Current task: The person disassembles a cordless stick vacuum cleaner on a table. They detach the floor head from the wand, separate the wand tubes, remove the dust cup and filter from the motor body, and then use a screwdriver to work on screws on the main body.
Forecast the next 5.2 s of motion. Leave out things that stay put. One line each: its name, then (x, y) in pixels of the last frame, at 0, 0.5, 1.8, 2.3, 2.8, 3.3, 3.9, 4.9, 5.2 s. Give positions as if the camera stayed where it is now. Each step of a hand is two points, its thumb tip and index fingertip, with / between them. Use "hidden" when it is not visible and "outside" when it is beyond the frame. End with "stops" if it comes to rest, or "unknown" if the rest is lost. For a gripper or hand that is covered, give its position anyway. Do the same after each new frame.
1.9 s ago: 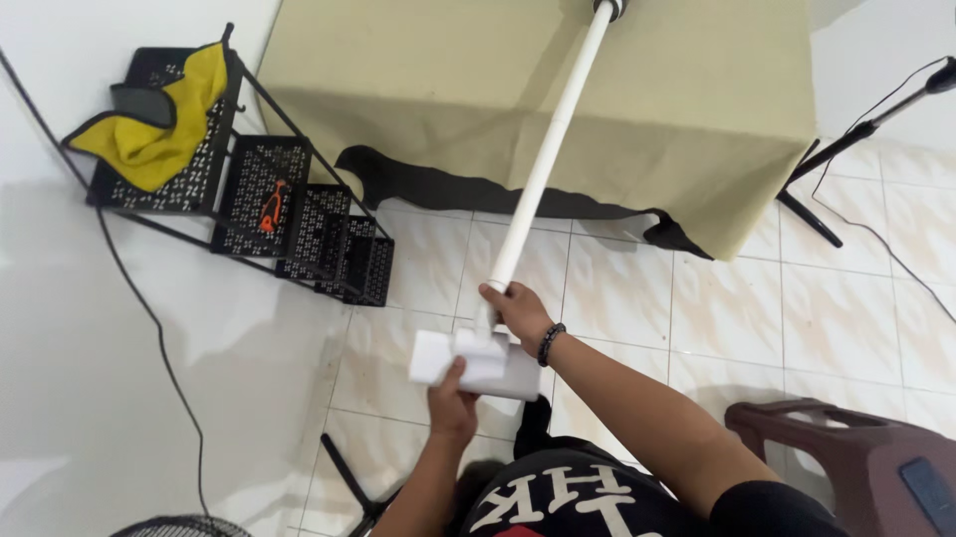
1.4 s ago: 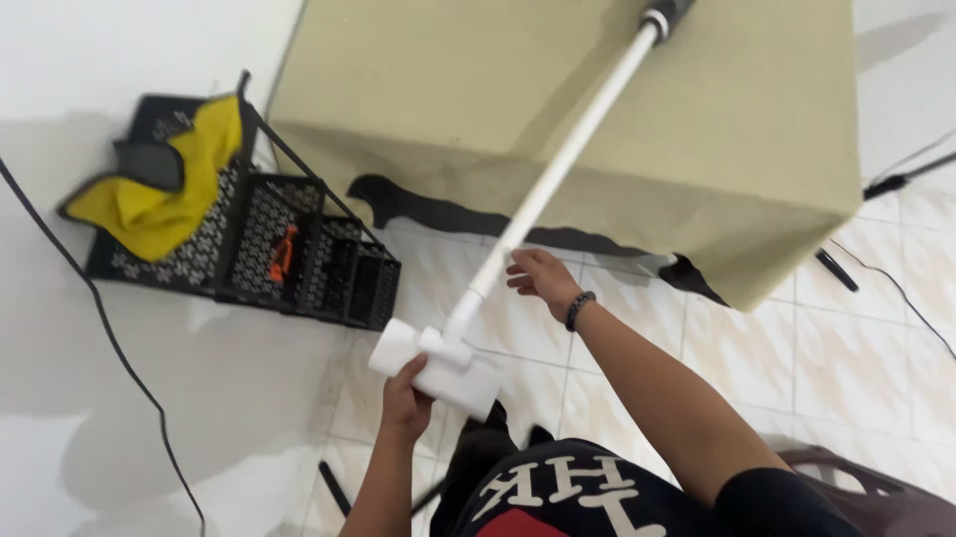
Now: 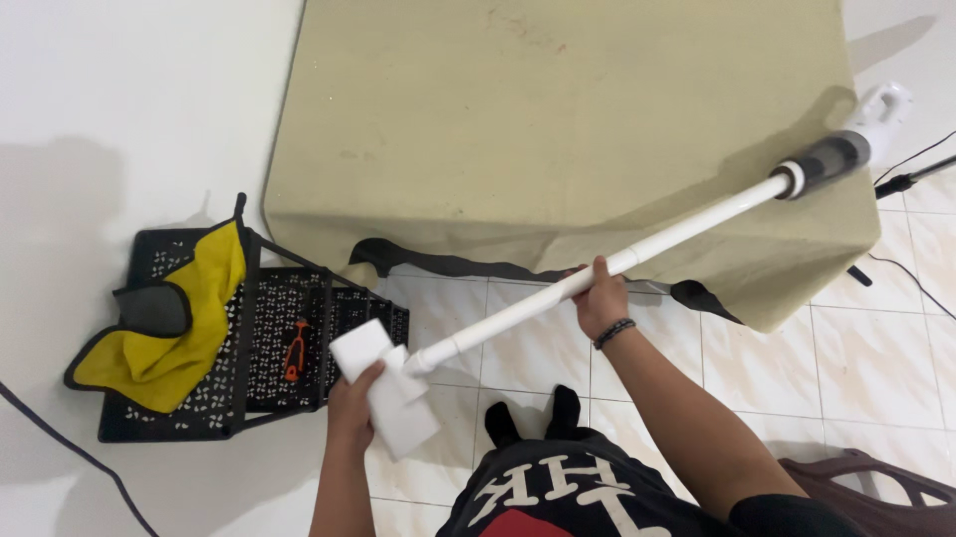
white vacuum floor head: (384, 385) (390, 272) (385, 129) (384, 125) (383, 122) (375, 91) (375, 106) (381, 136) (372, 124)
white wand tube: (541, 301) (558, 229) (540, 146) (530, 119) (531, 109) (532, 97) (530, 93) (527, 122) (524, 124)
white wand tube: (708, 219) (739, 193) (697, 135) (662, 86) (660, 74) (659, 60) (659, 62) (657, 87) (659, 86)
white vacuum motor body with dust cup: (845, 146) (883, 151) (733, 78) (697, 44) hidden hidden hidden (712, 70) (716, 65)
left hand: (377, 364)/(378, 363) (388, 246)/(385, 249) (389, 108)/(366, 111) (400, 141)/(364, 117) (398, 171)/(375, 132) (393, 113)/(362, 89) (353, 76)/(355, 103) (367, 89)/(354, 115) (421, 129)/(421, 104)
right hand: (601, 251)/(592, 256) (622, 192)/(612, 200) (578, 119)/(572, 137) (466, 140)/(461, 113) (466, 125)/(460, 108) (464, 107)/(459, 98) (463, 109)/(456, 87) (462, 140)/(457, 118) (460, 140)/(456, 121)

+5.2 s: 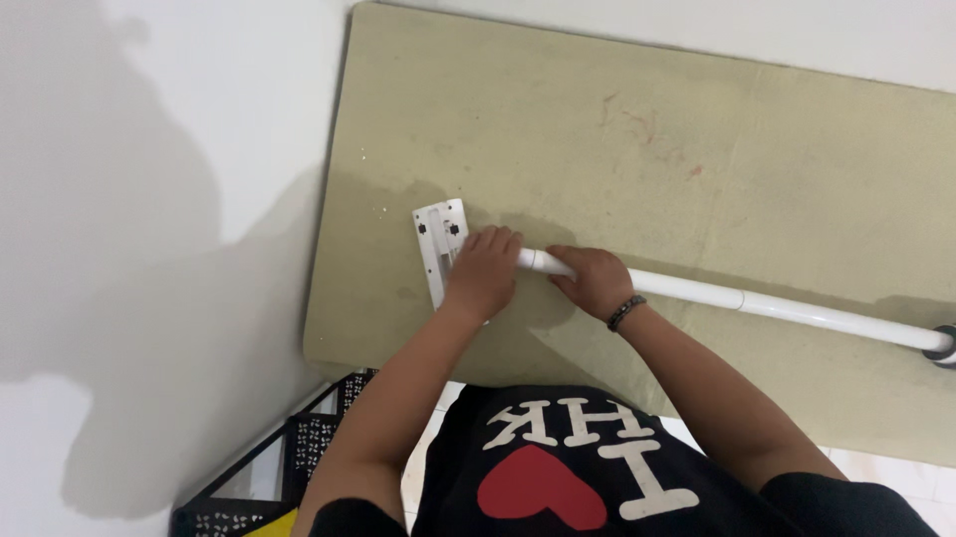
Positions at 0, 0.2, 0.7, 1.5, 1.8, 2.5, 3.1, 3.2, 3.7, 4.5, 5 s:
white vacuum floor head: (448, 257) (448, 266) (448, 268) (451, 269) (438, 268) (460, 233) (461, 230) (461, 231) (467, 229) (507, 101) (508, 98)
white wand tube: (639, 280) (638, 284) (640, 291) (645, 291) (641, 291) (629, 302) (622, 307) (616, 309) (602, 312) stops
white wand tube: (844, 321) (844, 324) (844, 334) (844, 330) (841, 337) (839, 341) (844, 340) (838, 340) (817, 340) stops
white vacuum motor body with dust cup: (943, 346) (943, 348) (944, 359) (938, 354) (936, 366) (942, 364) outside outside (935, 359) stops
left hand: (509, 269)/(513, 237) (514, 263)/(516, 257) (513, 273)/(518, 269) (513, 276)/(515, 255) (500, 273)/(503, 254) (520, 242)/(527, 225) (493, 288)/(439, 234) (492, 296)/(433, 241) (491, 292)/(442, 244) (525, 178)/(477, 126) (522, 179)/(475, 126)
right hand: (553, 279)/(550, 250) (551, 286)/(549, 256) (545, 281)/(549, 273) (535, 292)/(542, 275) (540, 281)/(545, 273) (520, 302)/(532, 280) (552, 317)/(555, 292) (549, 319)/(552, 294) (537, 266)/(553, 232) (573, 143)/(580, 131) (568, 140)/(580, 118)

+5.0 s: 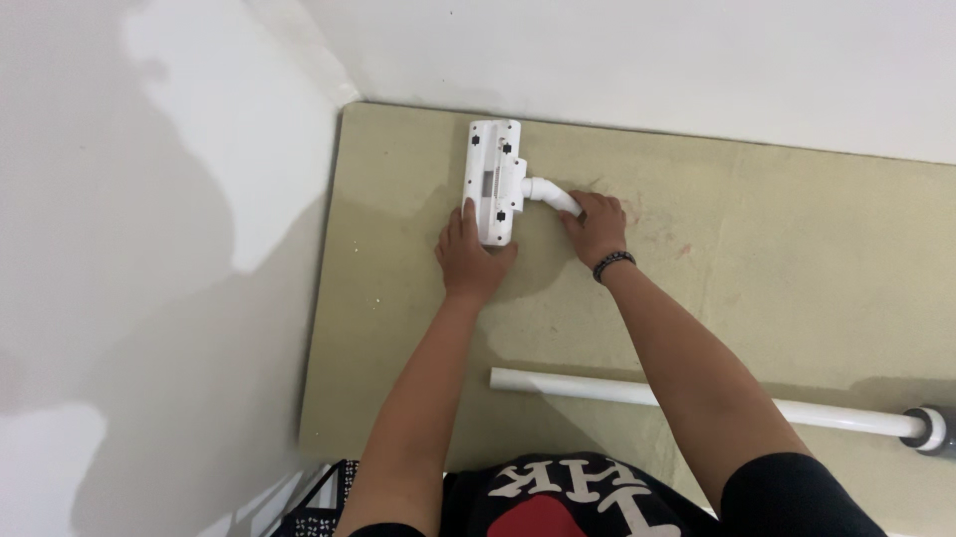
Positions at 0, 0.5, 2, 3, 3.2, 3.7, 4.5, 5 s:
white wand tube: (596, 389) (597, 392) (585, 338) (561, 360) (554, 365) (554, 368) (536, 357) (531, 355)
white wand tube: (814, 415) (808, 417) (796, 385) (765, 391) (761, 393) (757, 391) (752, 392) (749, 389)
white vacuum motor body with dust cup: (932, 430) (932, 430) outside outside outside outside outside outside
left hand: (513, 247)/(466, 199) (520, 364)/(508, 321) (543, 336)/(548, 307) (621, 374)/(609, 353) (624, 378)/(603, 358) (619, 377)/(615, 352) (600, 363)/(597, 358) (589, 367)/(591, 347)
right hand: (556, 210)/(566, 188) (557, 353)/(563, 324) (645, 354)/(658, 329) (653, 380)/(657, 365) (654, 385)/(658, 373) (651, 388)/(656, 371) (654, 382)/(658, 374) (638, 381)/(656, 358)

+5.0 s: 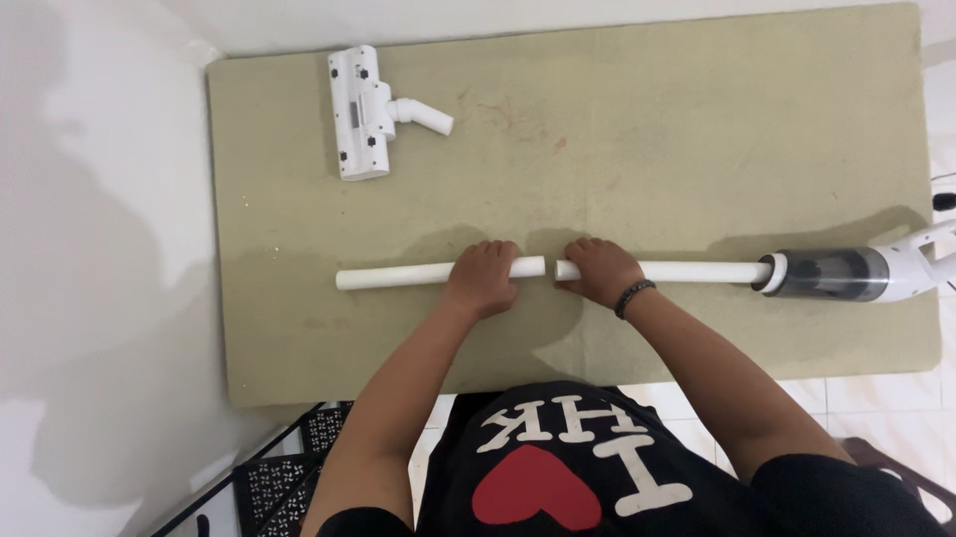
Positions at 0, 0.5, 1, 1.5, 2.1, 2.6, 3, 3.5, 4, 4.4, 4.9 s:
white wand tube: (441, 273) (445, 270) (444, 270) (426, 243) (410, 195) stops
white wand tube: (662, 272) (671, 274) (652, 283) (652, 283) (652, 283) (652, 283) (652, 283) (647, 288) (619, 286) (573, 287) (565, 287)
white vacuum motor body with dust cup: (877, 272) (882, 261) (848, 268) (848, 268) (848, 268) (848, 268) (848, 268) (859, 270) (832, 270) (777, 278) (779, 280)
left hand: (508, 280)/(507, 261) (484, 282)/(489, 248) (447, 282)/(433, 252) (358, 259)/(330, 249) (340, 212)/(307, 194) (356, 229)/(322, 207) (468, 276)/(465, 259) (607, 314)/(608, 273) (642, 297)/(642, 274) (607, 292)/(604, 277) (594, 283)/(591, 282)
right hand: (560, 286)/(574, 262) (571, 301)/(585, 272) (544, 297)/(566, 270) (517, 243)/(519, 220) (500, 201)/(502, 179) (465, 236)/(468, 208) (512, 263)/(514, 241) (638, 291)/(642, 267) (727, 306)/(736, 245) (699, 309)/(698, 263) (692, 305)/(696, 262)

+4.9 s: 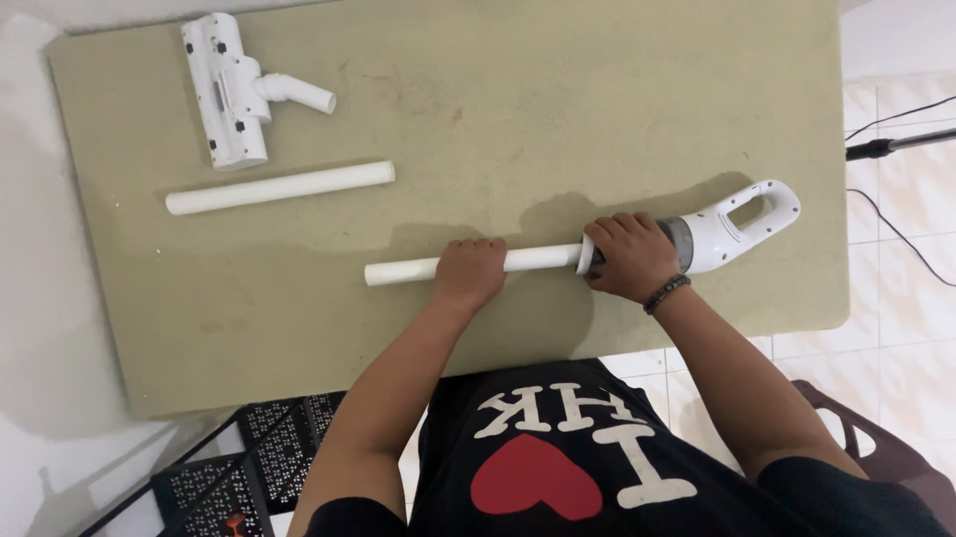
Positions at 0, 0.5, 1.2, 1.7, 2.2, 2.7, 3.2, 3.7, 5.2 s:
white wand tube: (472, 264) (471, 265) (472, 264) (471, 259) (427, 274) (417, 261) (413, 262) (408, 253) (403, 267)
white vacuum motor body with dust cup: (689, 242) (690, 247) (691, 244) (688, 241) (647, 252) (632, 239) (626, 240) (625, 245) (627, 235)
left hand: (495, 259)/(494, 258) (492, 277)/(488, 256) (427, 281)/(421, 261) (426, 277)/(419, 251) (389, 292)/(379, 268) (448, 273)/(436, 247) (478, 253)/(475, 249) (475, 253)/(475, 236) (466, 281)/(460, 252)
right hand: (589, 276)/(590, 232) (588, 278)/(589, 234) (584, 280)/(589, 231) (586, 283)/(586, 237) (563, 294)/(560, 238) (541, 283)/(539, 224) (528, 276)/(525, 231) (525, 273)/(526, 228) (520, 268)/(524, 204)

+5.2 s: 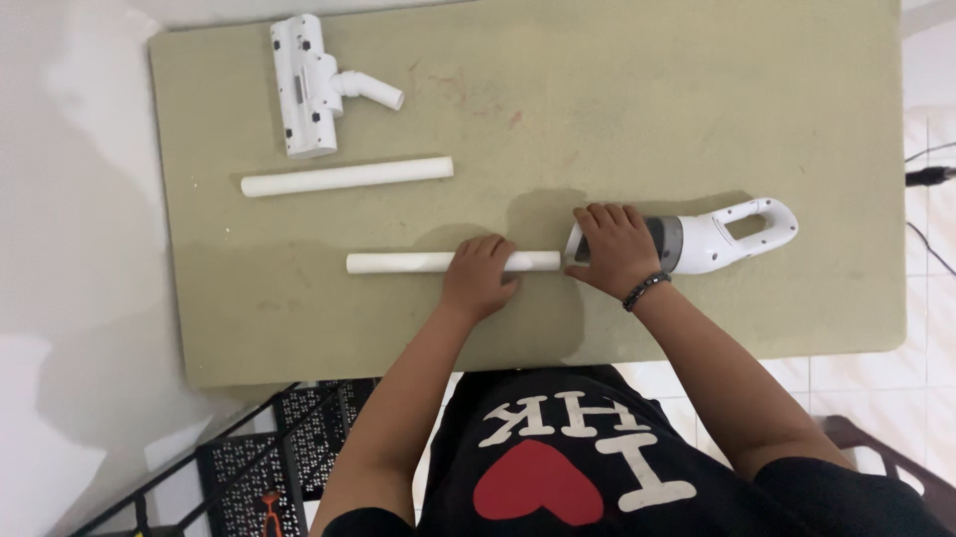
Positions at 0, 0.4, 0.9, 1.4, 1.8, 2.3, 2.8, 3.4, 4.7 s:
white wand tube: (454, 263) (454, 258) (421, 246) (356, 216) (355, 214) (338, 212) stops
white vacuum motor body with dust cup: (681, 243) (679, 241) (679, 241) (679, 241) (679, 241) (679, 241) (679, 241) (680, 242) (613, 273)
left hand: (514, 281)/(511, 252) (424, 272)/(372, 257) (368, 261)/(319, 250) (280, 234)/(249, 219) (280, 232)/(255, 218) (267, 222)/(232, 208) (530, 263)/(520, 231) (556, 254)/(560, 242) (630, 348)/(601, 259)
right hand: (568, 271)/(577, 208) (548, 270)/(547, 239) (522, 250)/(519, 227) (451, 217)/(468, 196) (452, 221)/(465, 201) (460, 244)/(472, 216) (549, 290)/(550, 271) (639, 284)/(652, 203) (581, 286)/(627, 238)

